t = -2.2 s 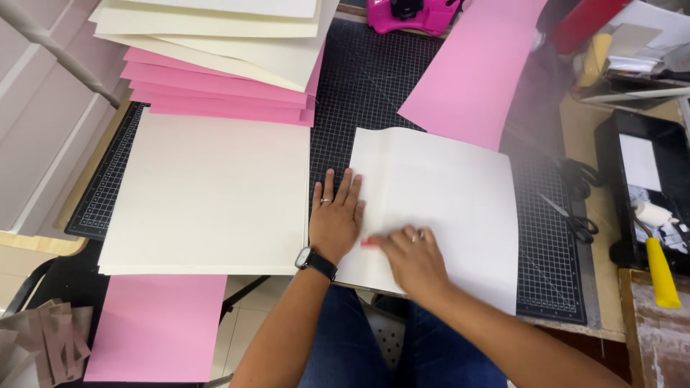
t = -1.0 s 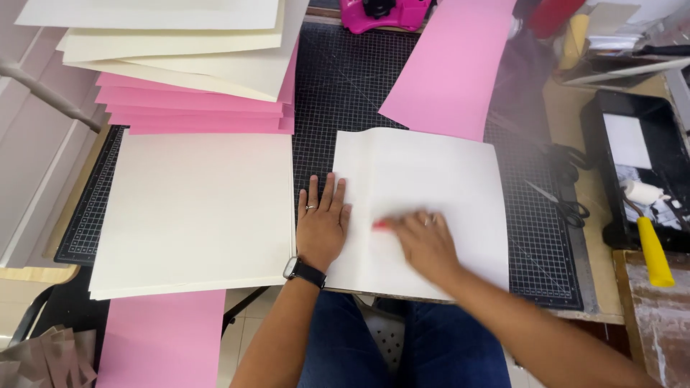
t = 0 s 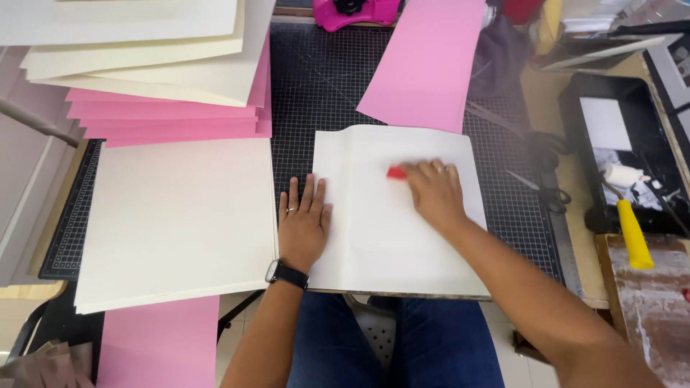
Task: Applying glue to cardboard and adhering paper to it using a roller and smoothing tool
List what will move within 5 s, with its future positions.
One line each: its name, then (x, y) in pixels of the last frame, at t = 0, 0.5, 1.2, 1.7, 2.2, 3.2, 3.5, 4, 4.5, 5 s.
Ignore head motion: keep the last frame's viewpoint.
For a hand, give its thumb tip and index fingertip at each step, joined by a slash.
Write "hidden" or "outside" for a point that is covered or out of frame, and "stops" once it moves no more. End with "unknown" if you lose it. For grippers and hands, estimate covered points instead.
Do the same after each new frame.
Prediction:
red plastic smoothing tool: (399, 172) (417, 160) (432, 191) (425, 142) (442, 181) (387, 241) (405, 201) (469, 225) (372, 218) (358, 179)
white paper sheet glued to a cardboard tray: (397, 210) (398, 211) (396, 212) (395, 211) (397, 232) (459, 273) (452, 274) (430, 236) (402, 205) (404, 204)
left hand: (330, 208)/(324, 183) (329, 209)/(324, 183) (407, 226)/(406, 195) (405, 250)/(403, 216) (413, 300)/(376, 255) (358, 232)/(348, 205) (374, 296)/(351, 265) (373, 240)/(351, 218) (334, 209)/(314, 184) (337, 213)/(328, 194)
right hand: (408, 193)/(399, 185) (421, 180)/(415, 172) (440, 202)/(437, 190) (430, 147)/(431, 133) (444, 188)/(443, 176) (392, 231)/(385, 227) (414, 209)/(407, 200) (466, 229)/(474, 213) (378, 217)/(372, 210) (362, 182)/(358, 174)

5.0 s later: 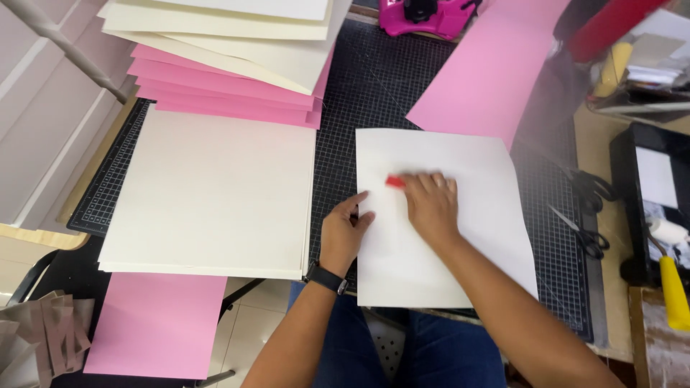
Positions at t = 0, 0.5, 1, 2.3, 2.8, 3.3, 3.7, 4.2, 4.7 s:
red plastic smoothing tool: (398, 182) (393, 196) (391, 240) (395, 162) (408, 163) (433, 164) (451, 191) (455, 232) (478, 241)
left hand: (371, 212)/(364, 192) (370, 212)/(361, 190) (368, 210)/(347, 182) (367, 211)/(346, 185) (368, 211)/(347, 186) (368, 212)/(347, 187) (370, 214)/(348, 188) (435, 221)/(433, 191) (451, 222)/(442, 192)
right hand: (402, 186)/(399, 177) (400, 212)/(395, 205) (403, 239)/(395, 232) (401, 179)/(399, 173) (415, 181)/(411, 174) (439, 181)/(436, 172) (454, 206)/(450, 196) (465, 229)/(458, 223) (485, 237)/(479, 229)

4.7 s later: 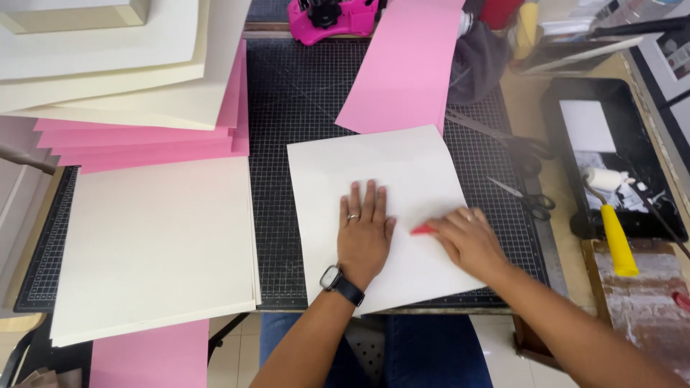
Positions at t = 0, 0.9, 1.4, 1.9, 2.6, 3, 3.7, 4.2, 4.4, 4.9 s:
red plastic smoothing tool: (424, 230) (432, 231) (427, 226) (402, 167) (374, 152) (385, 178) (391, 214) (348, 240) (384, 234) (429, 224)
right hand: (429, 224)/(423, 217) (436, 231)/(431, 220) (435, 226)/(427, 217) (407, 173)/(409, 157) (383, 163)/(387, 150) (391, 190)/(394, 178) (387, 235)/(387, 222) (363, 248)/(362, 234) (388, 248)/(383, 235) (423, 236)/(429, 222)

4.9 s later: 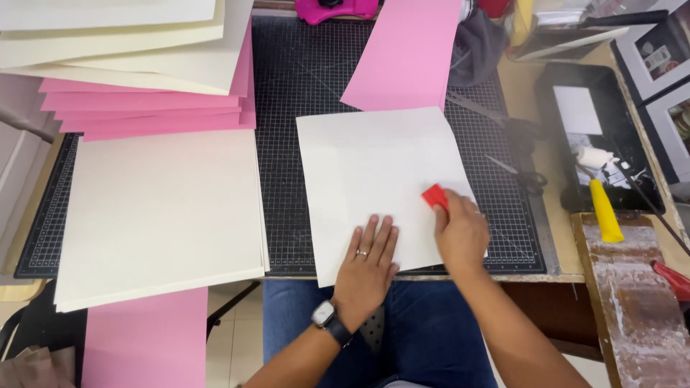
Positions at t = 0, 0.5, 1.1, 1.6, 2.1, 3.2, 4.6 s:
red plastic smoothing tool: (436, 197) (420, 204) (351, 216) (428, 201) (389, 212) (344, 154) (390, 186)
left hand: (397, 260)/(396, 224) (395, 286)/(391, 248) (389, 294)/(394, 261) (402, 240)/(392, 203) (376, 230)/(363, 194) (361, 244)/(332, 207) (391, 247)/(380, 206)
right hand: (430, 208)/(436, 195) (416, 215)/(418, 201) (368, 225)/(367, 208) (433, 201)/(427, 192) (401, 194)/(384, 191) (359, 165)/(343, 160) (405, 183)/(392, 174)

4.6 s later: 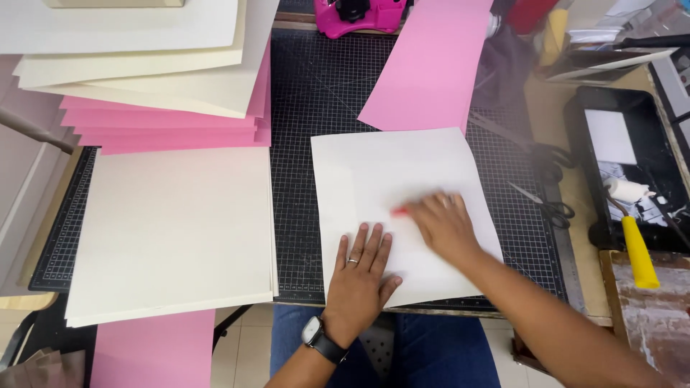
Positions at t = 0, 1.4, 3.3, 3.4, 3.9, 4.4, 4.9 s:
red plastic smoothing tool: (402, 211) (433, 162) (525, 226) stops
white paper sheet glued to a cardboard tray: (403, 216) (405, 217) (351, 279) (205, 329) outside outside (131, 21)
left hand: (401, 278)/(390, 235) (399, 275)/(391, 236) outside outside outside outside (248, 297)/(251, 257)
right hand: (418, 209)/(404, 199) (438, 173)/(435, 163) (425, 224)/(421, 203) (443, 215)/(440, 197) (408, 240)/(410, 225) (405, 248)/(409, 228) (275, 287)/(273, 274)

